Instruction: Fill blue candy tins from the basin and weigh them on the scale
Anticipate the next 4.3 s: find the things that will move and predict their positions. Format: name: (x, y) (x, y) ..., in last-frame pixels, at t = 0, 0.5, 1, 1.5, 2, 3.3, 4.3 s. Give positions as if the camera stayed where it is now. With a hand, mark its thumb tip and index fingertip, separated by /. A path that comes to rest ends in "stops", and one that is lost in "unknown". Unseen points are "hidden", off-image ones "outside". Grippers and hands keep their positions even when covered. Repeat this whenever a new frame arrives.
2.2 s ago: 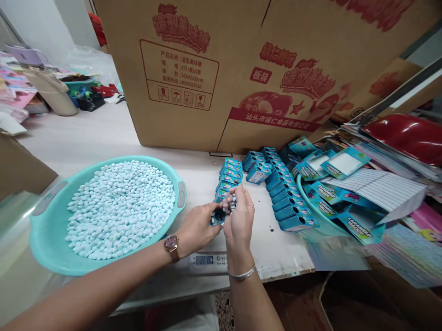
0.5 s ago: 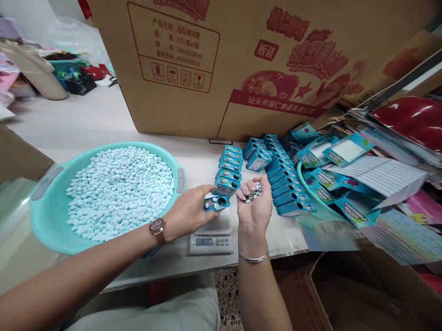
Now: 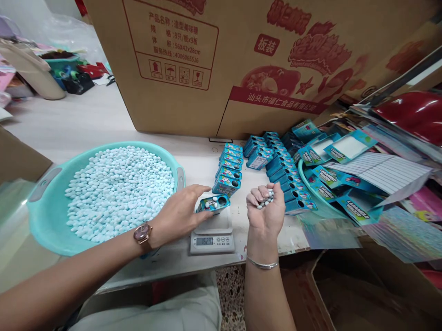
blue candy tin: (213, 205) (222, 200) (222, 201) (221, 202) (221, 201) (215, 204) (242, 196)
handful of pale blue candies: (266, 199) (260, 212) (262, 216) (261, 218) (260, 217) (258, 214) (238, 211)
left hand: (213, 209)/(213, 189) (202, 210)/(228, 209) (214, 210)/(219, 212) (207, 203)/(218, 209) (210, 203)/(215, 210) (181, 214)/(184, 184) (236, 201)/(235, 200)
right hand: (278, 181)/(272, 189) (268, 198)/(266, 205) (271, 203)/(267, 210) (270, 204)/(267, 211) (268, 204)/(266, 210) (267, 202)/(266, 205) (250, 197)/(244, 198)

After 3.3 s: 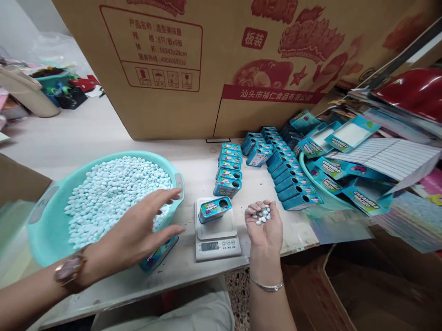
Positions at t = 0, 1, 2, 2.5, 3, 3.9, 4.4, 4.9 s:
blue candy tin: (215, 210) (244, 198) (234, 193) (232, 199) (229, 199) (224, 210) stops
handful of pale blue candies: (262, 214) (241, 213) (239, 209) (235, 213) (241, 211) (281, 224) (282, 231) (282, 232)
left hand: (181, 224)/(182, 192) (237, 204)/(235, 203) (230, 203)/(232, 199) (231, 206)/(238, 199) (229, 206)/(230, 201) (267, 233)/(262, 233) (254, 226)/(252, 222) (273, 226)/(268, 227)
right hand: (270, 201)/(269, 204) (252, 198)/(246, 199) (247, 197)/(246, 198) (241, 198)/(240, 198) (249, 198)/(250, 199) (285, 214)/(286, 217) (285, 221)/(287, 223) (285, 219)/(287, 222)

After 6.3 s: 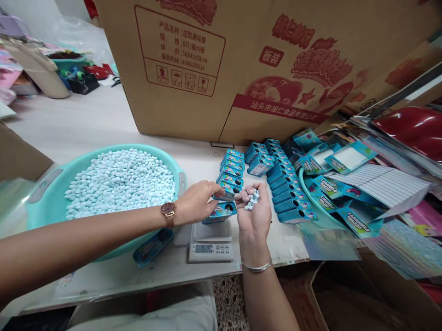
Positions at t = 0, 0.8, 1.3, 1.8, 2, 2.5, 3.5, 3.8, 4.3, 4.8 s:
blue candy tin: (220, 212) (220, 212) (223, 210) (221, 211) (221, 211) (224, 210) (256, 213) (237, 212) (223, 212) (223, 212)
handful of pale blue candies: (251, 199) (264, 207) (253, 201) (280, 225) (275, 234) (262, 230) (255, 221) (261, 226) (274, 233) (273, 223)
left hand: (217, 199)/(224, 197) (216, 204)/(222, 200) (220, 209)/(224, 204) (211, 203)/(216, 195) (215, 208)/(219, 196) (220, 221)/(220, 202) (247, 218)/(253, 213) (226, 215)/(234, 204) (211, 215)/(216, 185) (210, 216)/(215, 192)
right hand: (263, 179)/(256, 187) (272, 190)/(270, 196) (262, 185)/(260, 191) (283, 211)/(286, 217) (278, 221)/(281, 227) (271, 217)/(270, 222) (265, 209)/(261, 211) (271, 213)/(269, 217) (283, 219)/(279, 225) (285, 209)/(276, 215)

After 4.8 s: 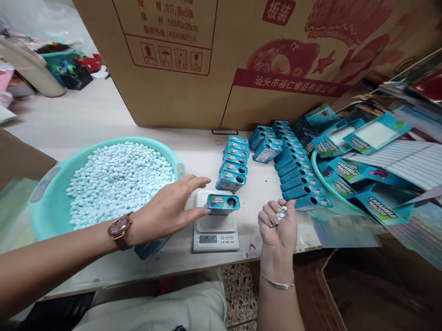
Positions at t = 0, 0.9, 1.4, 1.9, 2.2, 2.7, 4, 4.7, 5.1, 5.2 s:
blue candy tin: (222, 204) (227, 202) (222, 204) (222, 204) (224, 203) hidden (228, 206) (226, 206) (205, 169) (203, 169)
handful of pale blue candies: (280, 213) (253, 192) (291, 203) (290, 221) (285, 222) (263, 210) (274, 227) (266, 229) (282, 237) (279, 235)
left hand: (208, 209)/(212, 183) (230, 209)/(235, 197) (224, 214)/(225, 182) (210, 211)/(214, 185) (223, 213)/(230, 187) (260, 219)/(259, 214) (234, 186)/(229, 190) (217, 217)/(217, 201) (195, 170)/(199, 165) (197, 168)/(200, 162)
right hand: (294, 198)/(283, 204) (275, 169)/(258, 180) (303, 188)/(295, 198) (300, 209)/(294, 217) (296, 210)/(290, 217) (280, 193)/(271, 202) (286, 214)/(282, 219) (273, 216)/(273, 222) (287, 224)/(289, 229) (284, 222)/(286, 227)

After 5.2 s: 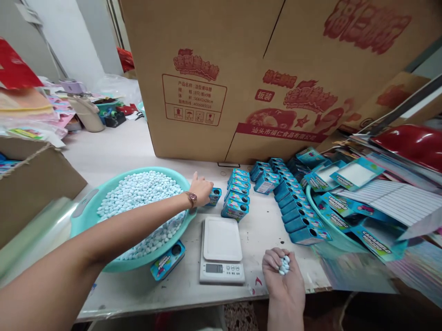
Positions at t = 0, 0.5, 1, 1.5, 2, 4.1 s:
blue candy tin: (168, 261) (168, 261) (186, 263) (236, 232) (233, 227) (233, 227)
handful of pale blue candies: (284, 265) (267, 259) (278, 272) (277, 255) (276, 240) hidden
left hand: (208, 195)/(211, 190) (166, 282)/(190, 246) (175, 262)/(201, 251) (231, 236)/(247, 207) (204, 243)/(196, 202) unknown
right hand: (288, 251)/(290, 256) (271, 246)/(272, 252) (282, 257)/(281, 263) (286, 242)/(284, 247) (284, 226)/(280, 231) (144, 209)/(152, 196)

